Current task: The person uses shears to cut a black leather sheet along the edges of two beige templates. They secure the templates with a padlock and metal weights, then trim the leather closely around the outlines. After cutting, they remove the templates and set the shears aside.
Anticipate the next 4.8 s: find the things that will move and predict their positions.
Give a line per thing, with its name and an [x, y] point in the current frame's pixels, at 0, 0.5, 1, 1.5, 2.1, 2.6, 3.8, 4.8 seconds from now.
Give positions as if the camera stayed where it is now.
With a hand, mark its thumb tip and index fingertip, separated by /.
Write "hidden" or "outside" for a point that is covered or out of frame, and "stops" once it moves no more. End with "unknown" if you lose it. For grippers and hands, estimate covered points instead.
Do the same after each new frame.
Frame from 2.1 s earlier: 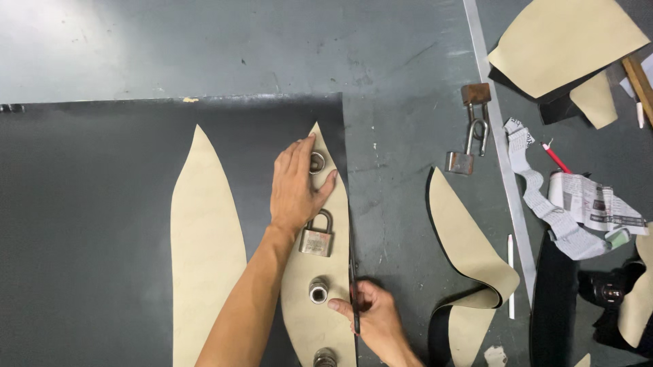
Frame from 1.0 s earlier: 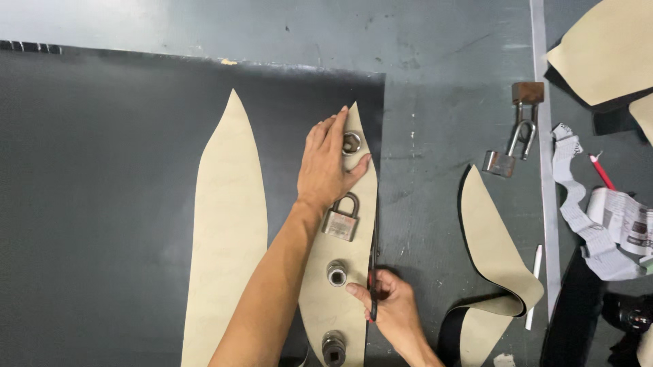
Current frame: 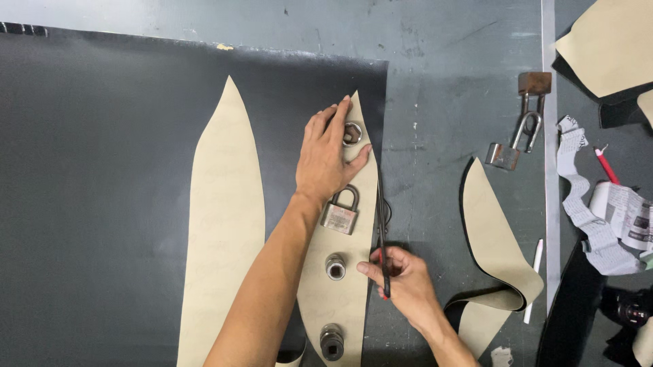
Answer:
shears with red and black handles: [383, 232] [381, 233] [384, 227] [391, 224] [391, 210] [391, 202] [384, 176] [375, 163]
right hand: [361, 267]/[369, 265] [359, 268]/[368, 266] [365, 266]/[374, 263] [369, 259]/[380, 255] [373, 247]/[385, 244] [372, 238]/[383, 233] [363, 211]/[374, 209] [356, 192]/[366, 193]

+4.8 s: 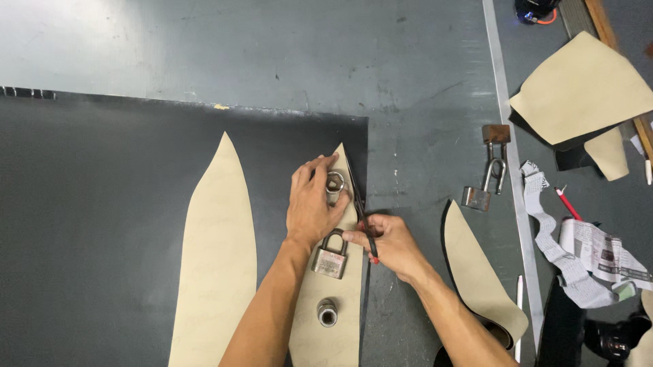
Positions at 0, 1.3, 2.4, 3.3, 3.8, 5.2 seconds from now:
shears with red and black handles: [361, 209] [433, 326] [462, 361] outside stops
closed metal padlock: [330, 260] [330, 260] hidden [331, 256] [337, 263] [396, 299]
wide shiny hex socket: [334, 182] [333, 183] [428, 260] stops
small silver socket: [328, 313] [328, 313] hidden hidden hidden [389, 336]
dark metal socket: hidden hidden hidden [313, 366] [331, 362] hidden
left hand: [343, 193]/[333, 155] [342, 189]/[333, 157] [364, 257]/[351, 222] [338, 277]/[322, 241] [340, 275]/[333, 248] [354, 357]/[337, 343]
right hand: [344, 235]/[354, 235] [369, 329]/[381, 325] [421, 346]/[441, 338] [319, 356]/[312, 339] [336, 364]/[327, 338] [376, 345]/[380, 311]

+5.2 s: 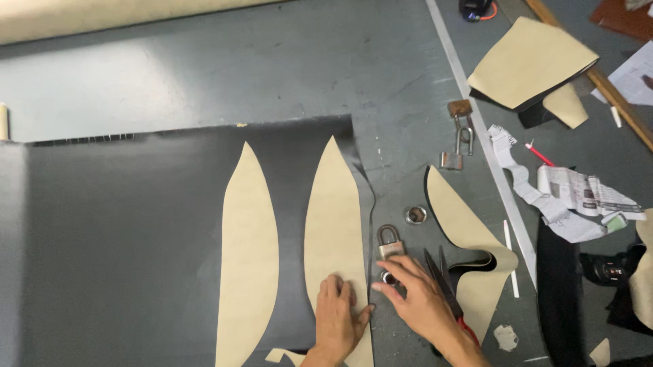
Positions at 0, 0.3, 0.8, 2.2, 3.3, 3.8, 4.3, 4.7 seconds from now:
left hand: [369, 311]/[352, 299] [350, 309]/[348, 299] [354, 308]/[348, 304] [346, 298]/[336, 302] stops
right hand: [378, 287]/[380, 261] [384, 288]/[383, 262] [384, 288]/[381, 269] [402, 284]/[399, 269] stops

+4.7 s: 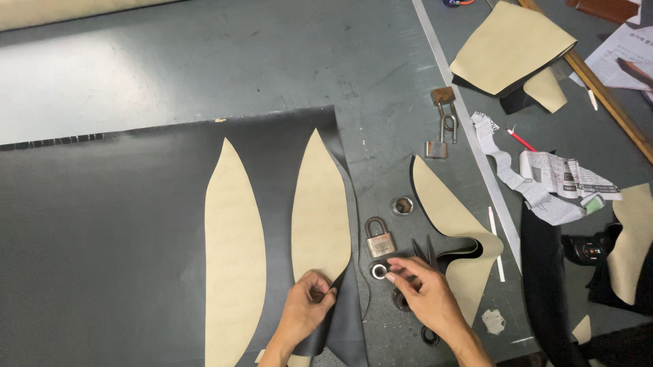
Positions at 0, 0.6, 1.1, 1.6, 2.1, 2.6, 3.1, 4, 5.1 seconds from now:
beige leaf-shaped template: [320, 236] [320, 233] [321, 231] [320, 230] [282, 253] [264, 242] [262, 252] stops
white marking pen: [496, 244] [496, 244] [496, 244] [491, 244] [542, 285] [339, 323] [331, 341] [331, 362] [258, 356]
curled beige and black leather piece: [475, 230] [499, 231] [506, 226] [506, 226] [506, 242] [495, 242] stops
left hand: [335, 291]/[325, 295] [335, 292]/[325, 295] [334, 290]/[325, 294] [330, 288]/[324, 292] [249, 288]/[249, 296] [294, 310]/[274, 284] [351, 352]/[320, 288] [350, 356]/[316, 283] [260, 323]/[252, 273]
right hand: [390, 279]/[389, 261] [493, 264]/[494, 256] [536, 270]/[535, 266] [513, 272]/[522, 269] [573, 294]/[582, 289] [348, 323]/[344, 310] [352, 325]/[347, 313] [347, 345]/[338, 334] [284, 328]/[279, 314]

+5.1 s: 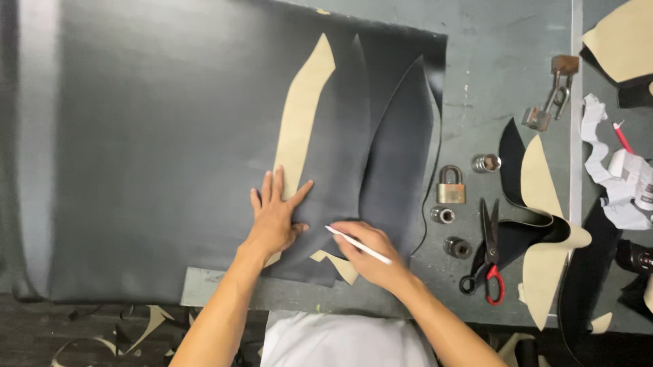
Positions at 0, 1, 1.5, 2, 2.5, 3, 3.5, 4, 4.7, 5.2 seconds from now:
beige leaf-shaped template: [333, 168] [333, 168] [333, 168] [335, 167] [333, 130] [143, 112] [93, 156] stops
beige leaf-shaped template: [293, 148] [293, 148] [293, 148] [293, 148] [293, 148] [293, 148] [293, 148] [307, 163] [300, 158] [346, 190]
leaf-shaped black leather piece with beige back: [396, 168] [396, 168] [396, 168] [393, 177] [362, 159] [128, 76] [115, 127] stops
white marking pen: [359, 245] [343, 231] [394, 239] [419, 256] [328, 251] [413, 266] [405, 291] [408, 302] [401, 292] [375, 267]
left hand: [304, 230]/[311, 183] [304, 241]/[313, 182] [302, 240]/[308, 183] [317, 178]/[303, 152] [357, 186]/[346, 159] [128, 103]/[109, 75] [276, 209]/[300, 183] [296, 218]/[325, 221] [300, 224]/[308, 220] [327, 197]/[312, 184]
right hand: [339, 238]/[335, 226] [326, 228]/[323, 218] [385, 225]/[388, 210] [395, 244]/[419, 232] [320, 247]/[319, 229] [386, 253]/[394, 238] [384, 285]/[388, 272] [389, 288]/[392, 277] [382, 280]/[385, 268] [334, 276]/[369, 229]

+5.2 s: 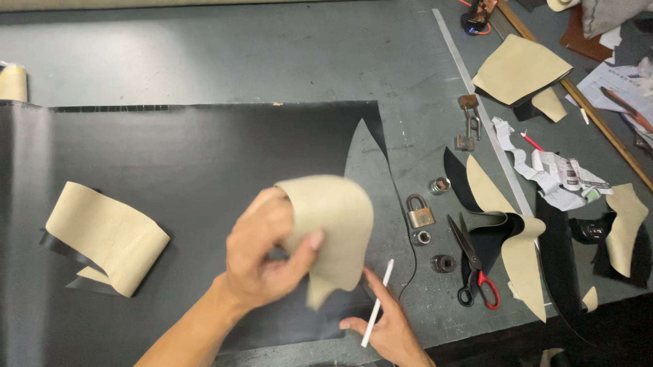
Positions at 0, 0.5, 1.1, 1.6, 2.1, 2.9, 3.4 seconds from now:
beige leaf-shaped template: [329, 219] [311, 201] [307, 204] [306, 206] [315, 207] [321, 206] [321, 207]
white marking pen: [377, 303] [364, 300] [350, 320] [356, 305] [353, 304] stops
left hand: [315, 230]/[301, 222] [297, 167]/[271, 131] [304, 241]/[292, 191] [305, 243]/[296, 193] stops
right hand: [342, 322]/[362, 268] [340, 300]/[345, 275] [331, 321]/[335, 314] [331, 310]/[344, 304] [327, 309]/[344, 306] stops

